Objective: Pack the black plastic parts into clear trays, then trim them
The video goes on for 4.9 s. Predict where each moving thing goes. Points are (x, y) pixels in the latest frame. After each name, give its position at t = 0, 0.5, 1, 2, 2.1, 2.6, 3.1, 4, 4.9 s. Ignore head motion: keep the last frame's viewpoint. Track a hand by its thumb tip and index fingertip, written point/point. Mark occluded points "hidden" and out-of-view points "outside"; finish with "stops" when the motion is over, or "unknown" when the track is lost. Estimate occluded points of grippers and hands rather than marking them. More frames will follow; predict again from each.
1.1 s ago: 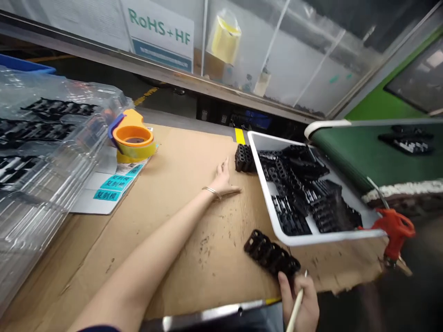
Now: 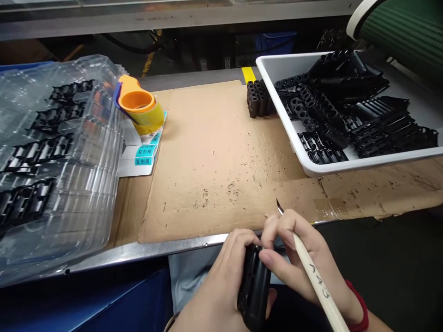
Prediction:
black plastic cell holder: (254, 286) (257, 289) (259, 293) (219, 259) (227, 254) (245, 267) (247, 267) (206, 257) (244, 252)
cream-handled trimming knife: (313, 272) (338, 273) (336, 280) (341, 256) (343, 265) (339, 281) (346, 272) (351, 253) (303, 236)
left hand: (262, 293)/(265, 252) (282, 314)/(270, 254) (268, 298)/(270, 264) (194, 294)/(223, 213) (200, 248)/(229, 216) (232, 257)/(264, 224) (232, 254)/(249, 250) (158, 305)/(214, 200) (221, 221)/(275, 220)
right hand: (259, 250)/(290, 254) (296, 259)/(283, 254) (284, 267)/(283, 268) (304, 241)/(301, 240) (300, 244)/(302, 245) (293, 253)/(299, 255) (289, 249)/(294, 255) (322, 238)/(303, 236) (270, 226)/(276, 254)

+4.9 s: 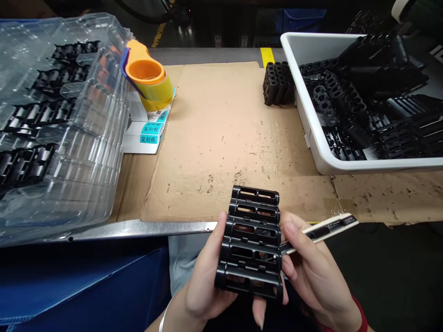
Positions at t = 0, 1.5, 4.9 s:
black plastic cell holder: (251, 243) (226, 232) (265, 84)
cream-handled trimming knife: (317, 233) (292, 282) (384, 262)
left hand: (228, 208)/(287, 214) (199, 227)/(268, 252) (245, 296)/(244, 196)
right hand: (282, 219)/(283, 248) (271, 276)/(270, 277) (299, 257)/(342, 277)

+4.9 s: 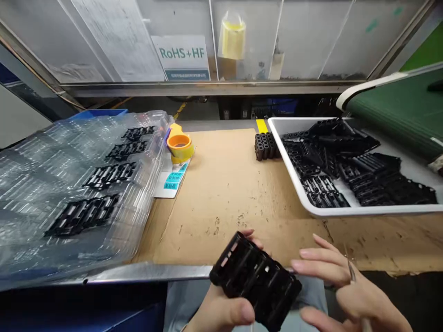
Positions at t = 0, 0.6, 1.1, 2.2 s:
black plastic cell holder: (256, 280) (250, 269) (253, 281) (263, 275)
cream-handled trimming knife: (359, 297) (336, 314) (342, 313) (317, 272)
left hand: (248, 316)/(247, 236) (245, 271)/(239, 232) (257, 328)/(240, 245) (245, 238)/(288, 247)
right hand: (295, 296)/(332, 316) (282, 273)/(307, 285) (288, 272)/(312, 283) (292, 253)/(293, 284)

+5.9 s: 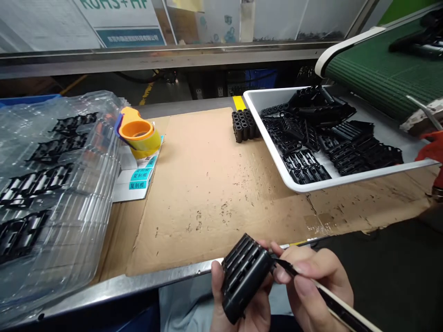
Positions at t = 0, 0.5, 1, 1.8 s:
black plastic cell holder: (245, 276) (250, 282) (250, 279) (261, 293)
cream-handled trimming knife: (329, 299) (326, 308) (323, 307) (357, 292)
left hand: (223, 258)/(260, 244) (232, 264)/(266, 257) (229, 263)/(271, 255) (269, 280)/(264, 234)
right hand: (297, 274)/(301, 276) (296, 283)/(298, 289) (297, 279)/(297, 284) (318, 262)/(305, 275)

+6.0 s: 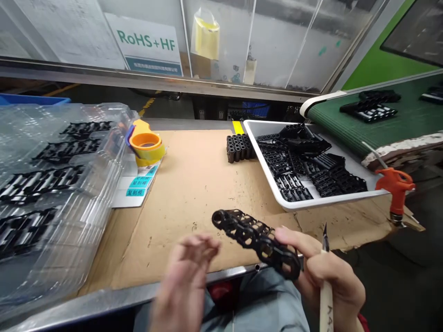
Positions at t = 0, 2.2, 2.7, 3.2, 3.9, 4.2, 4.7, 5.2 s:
black plastic cell holder: (256, 242) (232, 316) (242, 314) (243, 313) (217, 297) (219, 281) (225, 284) (230, 284)
cream-handled trimming knife: (325, 286) (304, 290) (302, 293) (300, 295) (319, 285) (307, 283) (293, 284) (297, 280)
left hand: (174, 261)/(198, 237) (253, 320)/(242, 264) (256, 327)/(252, 270) (258, 316)/(252, 269) (219, 317)/(222, 258) (206, 269)/(234, 244) (216, 272)/(236, 258) (218, 270)/(239, 257)
right hand: (282, 259)/(306, 288) (275, 283)/(273, 280) unknown

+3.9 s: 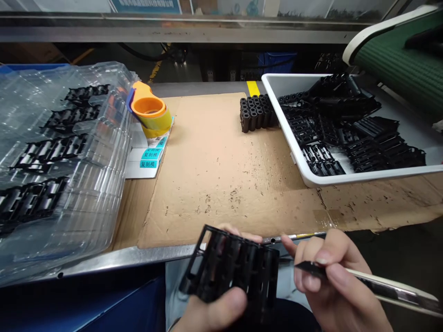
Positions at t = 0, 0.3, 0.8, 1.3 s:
black plastic cell holder: (232, 275) (234, 258) (241, 261) (246, 261)
cream-handled trimming knife: (370, 288) (353, 284) (328, 277) (334, 274)
left hand: (235, 294)/(236, 235) (220, 245)/(250, 222) (230, 248)/(252, 235) (233, 247)/(256, 235)
right hand: (328, 265)/(325, 270) (304, 252)/(303, 256) (288, 250)/(289, 251) (293, 244)/(293, 249)

